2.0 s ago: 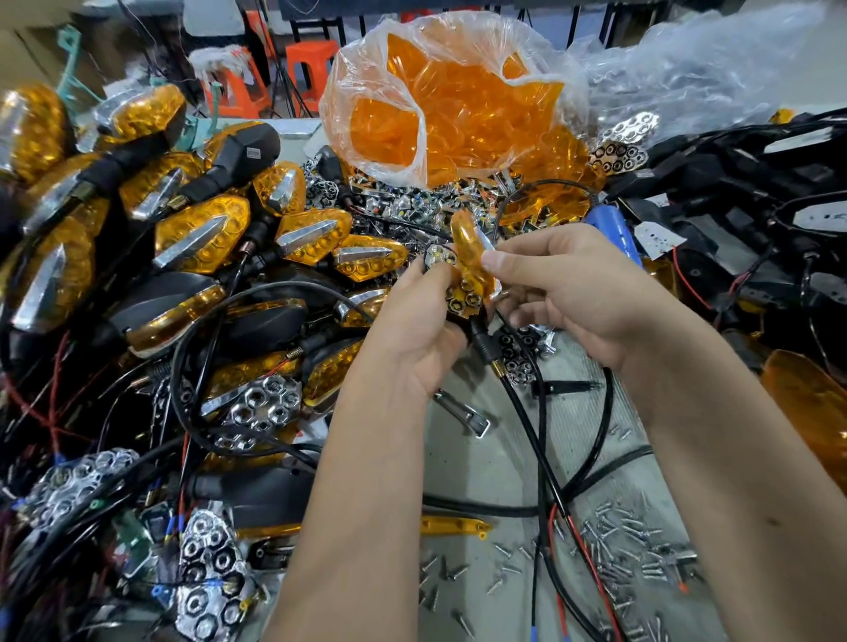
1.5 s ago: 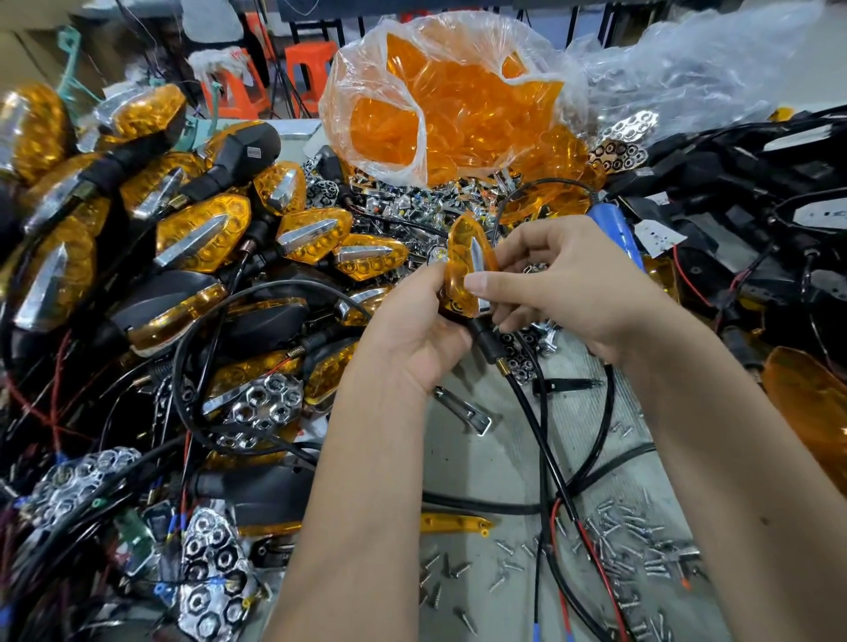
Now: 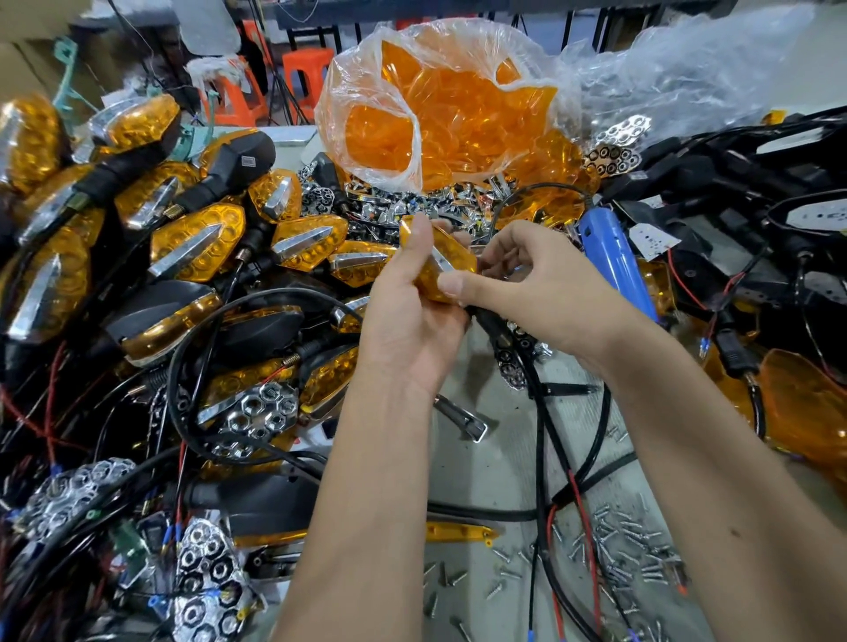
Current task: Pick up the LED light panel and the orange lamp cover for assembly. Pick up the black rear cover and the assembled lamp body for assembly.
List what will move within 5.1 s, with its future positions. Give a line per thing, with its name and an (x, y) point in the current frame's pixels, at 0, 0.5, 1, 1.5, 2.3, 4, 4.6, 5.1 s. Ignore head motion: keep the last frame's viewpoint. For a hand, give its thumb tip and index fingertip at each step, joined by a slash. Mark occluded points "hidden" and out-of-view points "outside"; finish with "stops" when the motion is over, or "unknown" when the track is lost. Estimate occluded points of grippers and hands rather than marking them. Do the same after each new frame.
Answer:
orange lamp cover with chrome stripe: (438, 259) (408, 260) (406, 267) (426, 263) (429, 273) (411, 288) (461, 287) (442, 297)
black lamp housing with LED panel and cable: (447, 275) (428, 256) (423, 258) (436, 248) (427, 298) (415, 310) hidden hidden
left hand: (433, 219)/(456, 232) (370, 211)/(425, 226) (328, 219)/(419, 219) (371, 210)/(434, 222) (323, 211)/(403, 256) (317, 238)/(364, 273) (376, 191)/(451, 256) (354, 206)/(409, 287)
right hand: (439, 281)/(479, 268) (417, 308)/(464, 271) (418, 307)/(457, 270) (427, 295)/(449, 239) (454, 254)/(419, 300) (426, 349)/(436, 294) (487, 217)/(502, 291) (459, 234)/(477, 304)

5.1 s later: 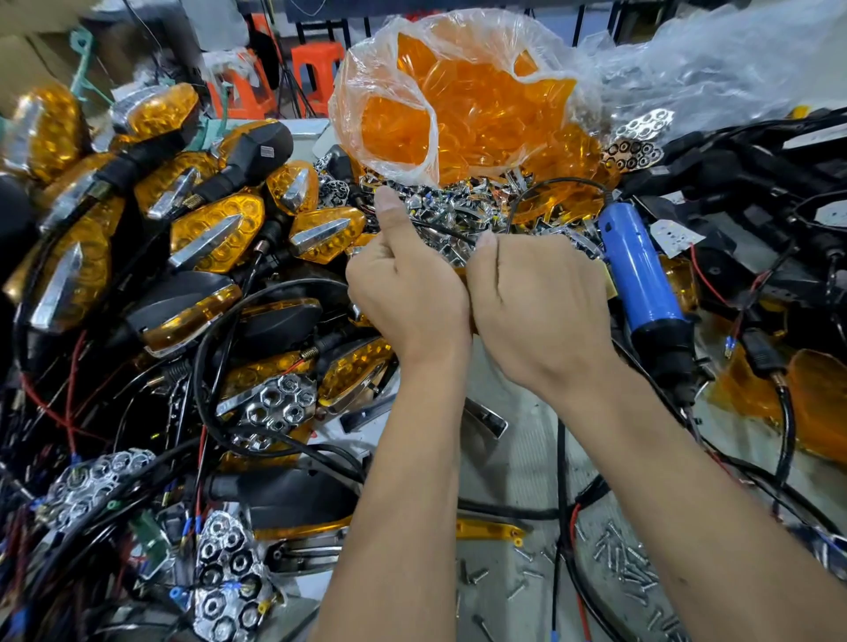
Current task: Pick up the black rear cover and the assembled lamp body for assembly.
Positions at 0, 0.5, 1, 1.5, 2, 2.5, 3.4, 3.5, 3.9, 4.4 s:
orange lamp cover with chrome stripe: (464, 292) (445, 302) (432, 316) (467, 269) (480, 271) (490, 245) (515, 277) (529, 281) (552, 283) (512, 312)
black lamp housing with LED panel and cable: hidden (454, 278) (443, 291) (486, 246) (496, 248) (507, 236) (521, 274) (523, 278) (530, 297) (505, 340)
left hand: (376, 198)/(429, 281) (337, 212)/(409, 254) (334, 198)/(373, 252) (466, 208)/(474, 235) (477, 230)/(475, 233) (465, 207)/(487, 244) (499, 240)/(501, 232) (519, 243)/(518, 236) (489, 177)/(545, 234) (445, 178)/(499, 265)
right hand: (483, 227)/(501, 299) (452, 333)/(481, 283) (439, 335)/(438, 303) (473, 268)/(483, 279) (461, 290)/(489, 270) (486, 256)/(499, 254) (516, 231)/(486, 240) (545, 211)/(522, 253) (512, 246)/(479, 273) (480, 269)/(461, 314)

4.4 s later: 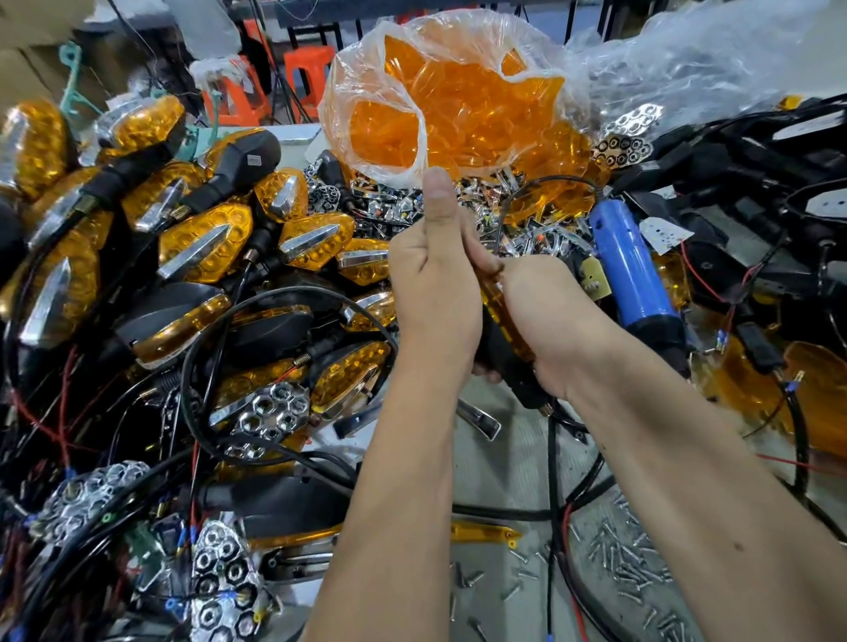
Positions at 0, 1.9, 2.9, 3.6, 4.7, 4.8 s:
orange lamp cover with chrome stripe: (502, 314) (422, 264) (525, 301) (462, 281) (506, 283) (497, 284)
black lamp housing with LED panel and cable: (495, 342) (410, 289) (508, 309) (444, 302) (472, 304) (465, 308)
left hand: (430, 182)/(487, 267) (305, 230)/(389, 246) (453, 222)/(548, 277) (425, 211)/(521, 257) (488, 263)/(482, 295) (469, 233)/(499, 284)
right hand: (470, 271)/(450, 317) (425, 317)/(421, 245) (509, 232)/(478, 261) (455, 302)/(433, 263) (469, 321)/(462, 257) (473, 316)/(468, 250)

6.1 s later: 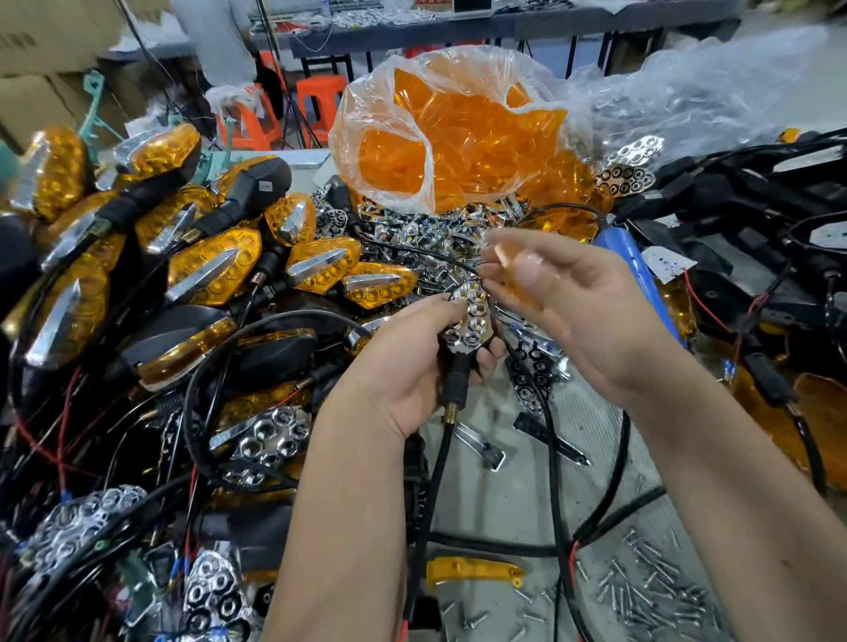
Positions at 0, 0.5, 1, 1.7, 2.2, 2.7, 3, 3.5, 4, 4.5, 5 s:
orange lamp cover with chrome stripe: (516, 274) (561, 270) (525, 286) (528, 274) (540, 244) (503, 305) (494, 318) (489, 326) (492, 333) (492, 330) (496, 301)
black lamp housing with LED panel and cable: (467, 319) (460, 319) (467, 323) (462, 325) (473, 324) (477, 335) (477, 340) (478, 347) (481, 352) (480, 348) (479, 306)
left hand: (470, 307)/(487, 301) (464, 308)/(473, 307) (472, 313)/(483, 305) (467, 316)/(481, 306) (477, 309)/(486, 300) (488, 312)/(505, 304) (484, 303)/(510, 324) (465, 270)/(523, 323) (509, 298)/(526, 315) (512, 308)/(510, 319) (532, 317)/(479, 269)
right hand: (507, 265)/(489, 248) (597, 204)/(525, 260) (521, 270)/(493, 274) (546, 242)/(523, 246) (570, 234)/(550, 229) (529, 260)/(507, 258) (521, 271)/(498, 274) (511, 282)/(492, 287) (507, 286)/(487, 291) (503, 279)/(483, 275) (509, 285)/(492, 311)

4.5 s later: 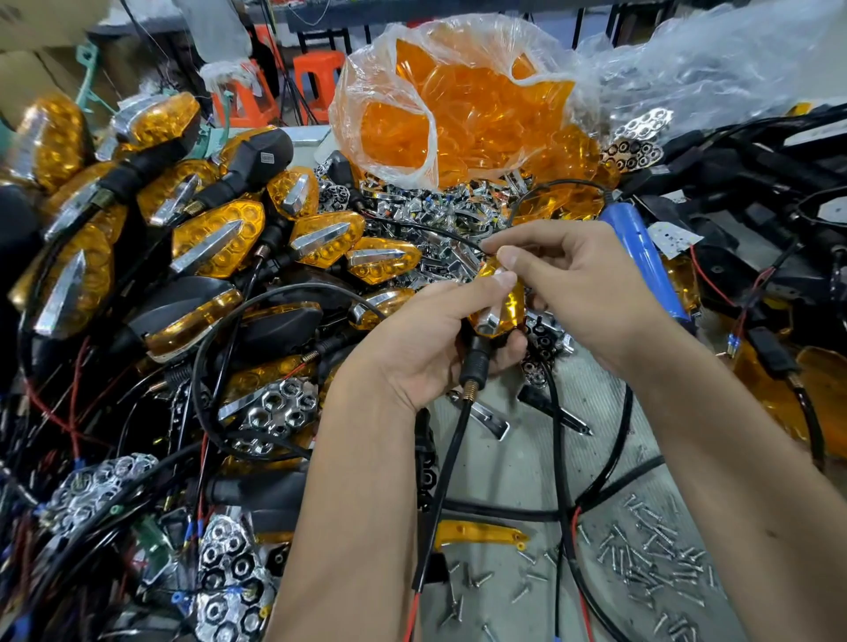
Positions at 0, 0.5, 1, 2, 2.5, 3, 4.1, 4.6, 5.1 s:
orange lamp cover with chrome stripe: (496, 303) (501, 273) (552, 236) (626, 265) (661, 255) (635, 234) (430, 286) (449, 309) (433, 287)
black lamp housing with LED panel and cable: (484, 322) (484, 279) (524, 238) (613, 253) (638, 242) (612, 223) (435, 263) (456, 284) (444, 264)
left hand: (517, 280)/(515, 293) (537, 289)/(484, 242) (563, 277)/(519, 238) (604, 296)/(566, 278) (614, 289)/(575, 271) (629, 255)/(573, 259) (317, 219)/(407, 248) (358, 223)/(411, 268) (355, 259)/(396, 253)
right hand: (508, 252)/(488, 248) (515, 257)/(497, 283) (562, 214)/(544, 212) (718, 171)/(634, 232) (713, 185)/(652, 221) (672, 181)/(632, 202) (442, 306)/(478, 268) (497, 179)/(491, 280) (478, 329)/(464, 249)

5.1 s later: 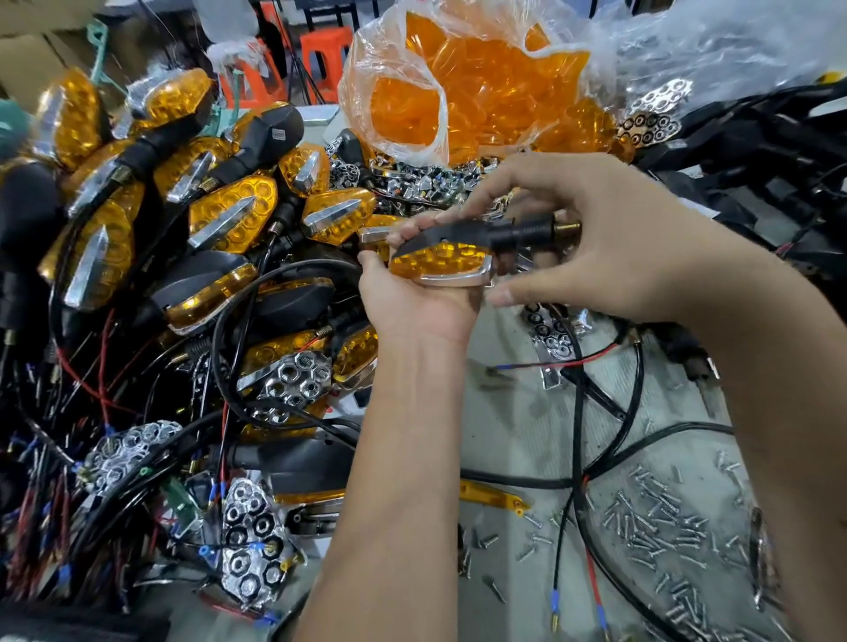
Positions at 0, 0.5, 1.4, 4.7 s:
orange lamp cover with chrome stripe: (443, 262) (468, 223) (457, 237) (389, 250)
black lamp housing with LED panel and cable: (454, 238) (484, 249) (464, 264) (417, 235)
left hand: (366, 236)/(407, 228) (365, 202)/(449, 185) (385, 188)/(421, 224) (302, 194)/(387, 215)
right hand: (488, 301)/(474, 222) (509, 196)/(515, 248) (500, 220)/(496, 284) (439, 228)/(439, 256)

